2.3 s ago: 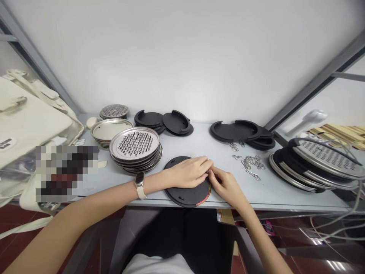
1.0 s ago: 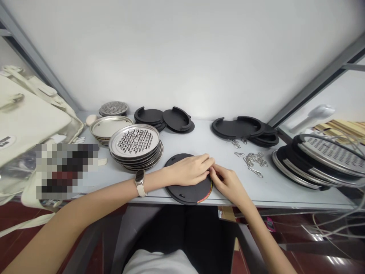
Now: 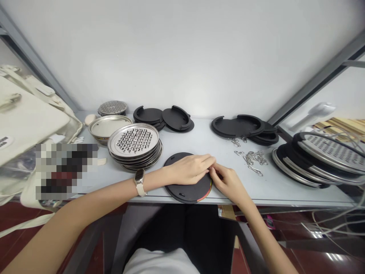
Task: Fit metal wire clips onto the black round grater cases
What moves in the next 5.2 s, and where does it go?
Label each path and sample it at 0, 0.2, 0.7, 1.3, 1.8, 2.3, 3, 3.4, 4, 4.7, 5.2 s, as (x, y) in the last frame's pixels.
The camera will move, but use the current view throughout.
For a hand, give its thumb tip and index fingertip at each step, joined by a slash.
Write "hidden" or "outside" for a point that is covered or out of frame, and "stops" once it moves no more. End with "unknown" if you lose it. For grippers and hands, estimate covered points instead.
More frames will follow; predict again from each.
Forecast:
left hand: (209, 171)/(210, 171) (208, 170)/(210, 169) (208, 170)/(209, 168) (208, 170)/(209, 168) (208, 170)/(209, 169) (208, 170)/(210, 168) (205, 167)/(211, 166) (205, 166)/(207, 163) (207, 174)/(209, 169) (207, 170)/(210, 165) (207, 169)/(211, 166)
right hand: (210, 169)/(210, 176) (210, 168)/(208, 175) (210, 168)/(209, 175) (210, 168)/(208, 174) (210, 169)/(209, 175) (210, 168)/(210, 175) (213, 165)/(221, 176) (209, 167)/(217, 177) (209, 169)/(211, 177) stops

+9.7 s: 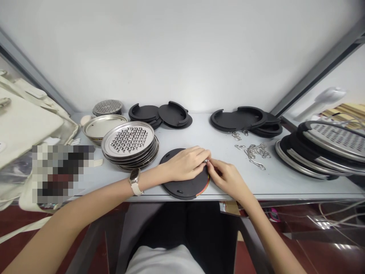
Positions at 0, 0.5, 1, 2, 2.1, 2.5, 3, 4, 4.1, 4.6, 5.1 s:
metal wire clip: (206, 161) (206, 160) (205, 157) (209, 159) (209, 159) (211, 161) (216, 161) (205, 158) stops
left hand: (204, 163)/(207, 165) (203, 163)/(208, 162) (203, 165)/(210, 159) (202, 162)/(208, 156) (203, 162)/(208, 156) (198, 154)/(197, 155) (201, 159)/(197, 158) (204, 193)/(194, 160) (204, 193)/(195, 160) (201, 189)/(196, 160) (198, 190)/(199, 161)
right hand: (208, 165)/(209, 173) (207, 163)/(209, 173) (206, 160)/(207, 170) (213, 160)/(220, 171) (212, 159)/(219, 171) (212, 163)/(220, 174) (216, 167)/(219, 176) (205, 159)/(211, 170) (207, 160)/(213, 171) stops

